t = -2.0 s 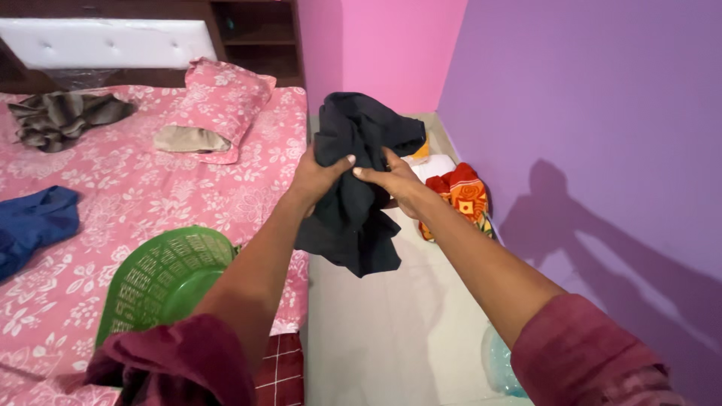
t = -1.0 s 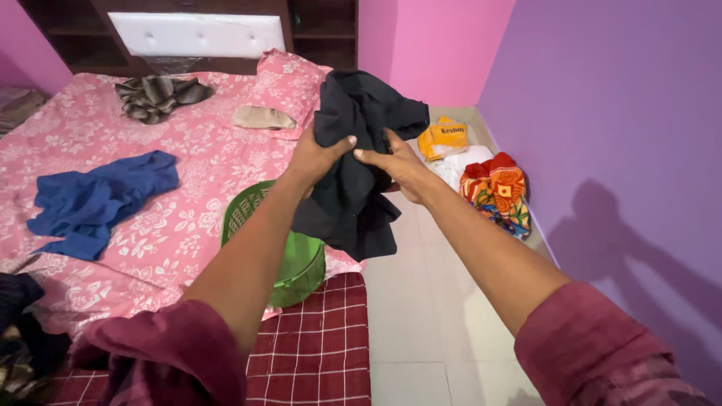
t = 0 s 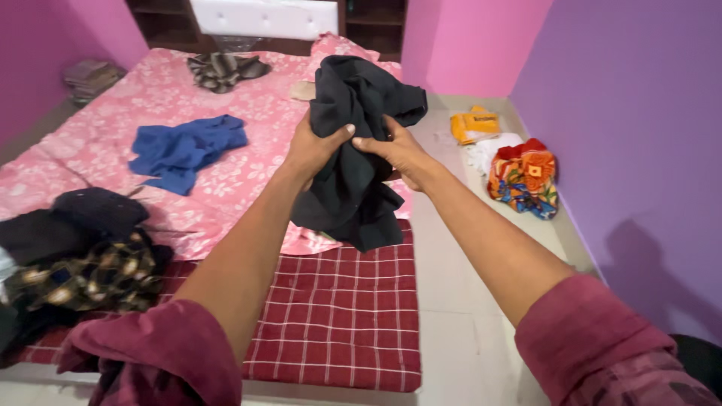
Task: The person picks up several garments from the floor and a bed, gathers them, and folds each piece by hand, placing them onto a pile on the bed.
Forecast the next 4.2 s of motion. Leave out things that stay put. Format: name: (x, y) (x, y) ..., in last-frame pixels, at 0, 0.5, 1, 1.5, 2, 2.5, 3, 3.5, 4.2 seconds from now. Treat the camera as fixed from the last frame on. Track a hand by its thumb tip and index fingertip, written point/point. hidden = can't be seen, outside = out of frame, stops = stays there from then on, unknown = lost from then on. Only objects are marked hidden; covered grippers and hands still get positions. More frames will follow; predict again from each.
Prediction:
black trousers: (354, 156) (64, 169) outside outside (2, 191) (11, 204) (10, 191) stops
left hand: (350, 130)/(336, 106) (232, 132)/(220, 108) (155, 134)/(148, 116) (95, 136)/(82, 120) (95, 191)/(83, 183) (126, 201)/(120, 191) (170, 173)/(167, 165) (202, 170)/(199, 161) (167, 187)/(167, 184)
right hand: (357, 142)/(378, 116) (233, 145)/(259, 118) (158, 145)/(187, 122) (91, 142)/(119, 129) (108, 195)/(141, 179) (109, 191)/(142, 182) (161, 162)/(198, 153) (225, 158)/(256, 150) (219, 167)/(246, 162)

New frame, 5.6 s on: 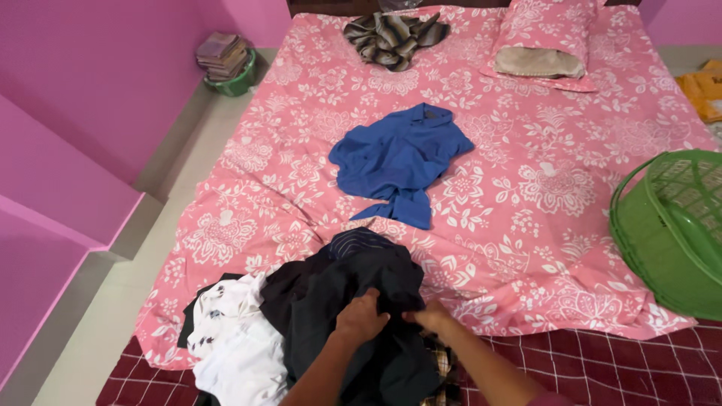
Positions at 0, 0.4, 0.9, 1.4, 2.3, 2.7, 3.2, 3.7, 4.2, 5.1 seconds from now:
black trousers: (355, 321) (362, 340) outside hidden outside (663, 347) (667, 379) outside outside outside
left hand: (389, 316)/(376, 291) (382, 292)/(367, 269) (433, 203)/(416, 175) (501, 171)/(461, 154) (475, 139)/(462, 139) (480, 163)/(463, 141) (464, 182)/(460, 173) (519, 213)/(508, 161) (521, 216)/(539, 199) (486, 209)/(489, 191)
right hand: (405, 315)/(417, 309) (417, 300)/(421, 290) (503, 209)/(510, 203) (707, 114)/(715, 100) (692, 132)/(695, 124) (610, 176)/(611, 183) (597, 199)/(599, 199) (617, 208)/(618, 161) (643, 195)/(618, 189) (599, 213)/(600, 195)

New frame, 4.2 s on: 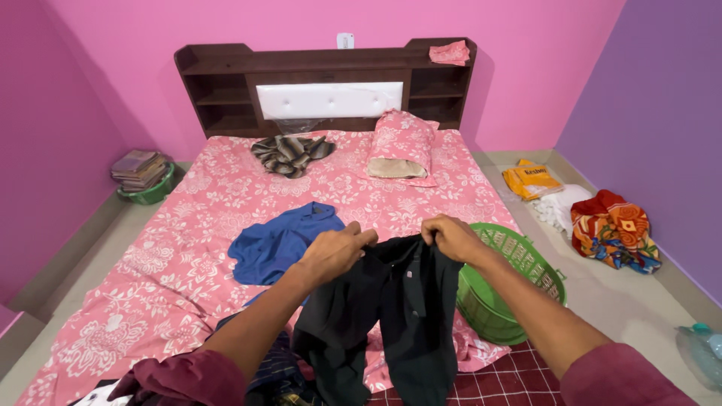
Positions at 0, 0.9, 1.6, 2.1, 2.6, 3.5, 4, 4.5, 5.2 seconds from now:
black trousers: (384, 307) (389, 308) (393, 311) (394, 313) (401, 326) (397, 320) (392, 310) (395, 311) (404, 294)
left hand: (364, 254)/(372, 242) (354, 258)/(355, 245) (370, 253)/(364, 249) (379, 259)/(373, 253) (412, 285)/(382, 269) (386, 273)/(371, 257) (395, 240)/(376, 236) (412, 249)/(389, 239) (390, 203)/(391, 187)
right hand: (442, 237)/(430, 235) (421, 251)/(423, 241) (408, 268)/(425, 250) (407, 240)/(402, 232) (413, 252)/(415, 251) (399, 253)/(407, 246) (399, 224)/(411, 228) (409, 224)/(411, 213) (406, 211)/(418, 203)

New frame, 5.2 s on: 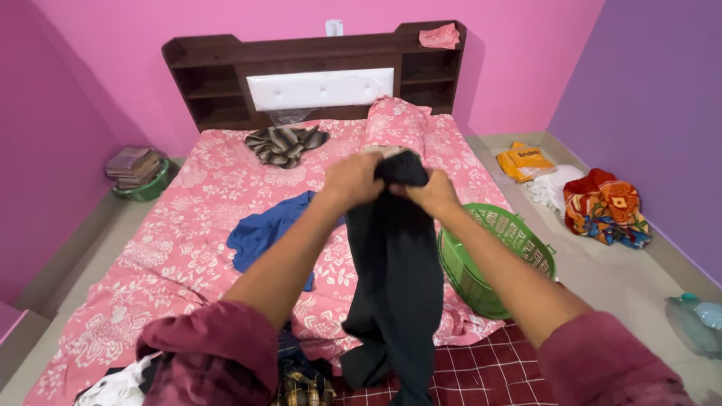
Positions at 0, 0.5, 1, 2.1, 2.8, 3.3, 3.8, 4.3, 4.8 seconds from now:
black trousers: (395, 271) (390, 266) (390, 292) (260, 265) (281, 369) (300, 338) stops
blue shirt: (271, 231) (271, 231) (271, 231) (271, 231) (271, 231) (271, 231) (271, 231) (274, 210) (236, 201)
left hand: (378, 181)/(378, 166) (378, 180)/(372, 167) (371, 222)/(370, 207) (212, 195)/(212, 185) (254, 331)/(250, 308) (272, 286)/(254, 259) (296, 266)/(279, 239) (294, 269)/(277, 245) (293, 275)/(275, 248)
right hand: (393, 189)/(406, 181) (394, 191)/(402, 180) (382, 224)/(385, 203) (261, 196)/(259, 191) (288, 311)/(286, 297) (304, 274)/(325, 249) (309, 264)/(327, 236) (335, 285)/(341, 271) (312, 258)/(313, 263)

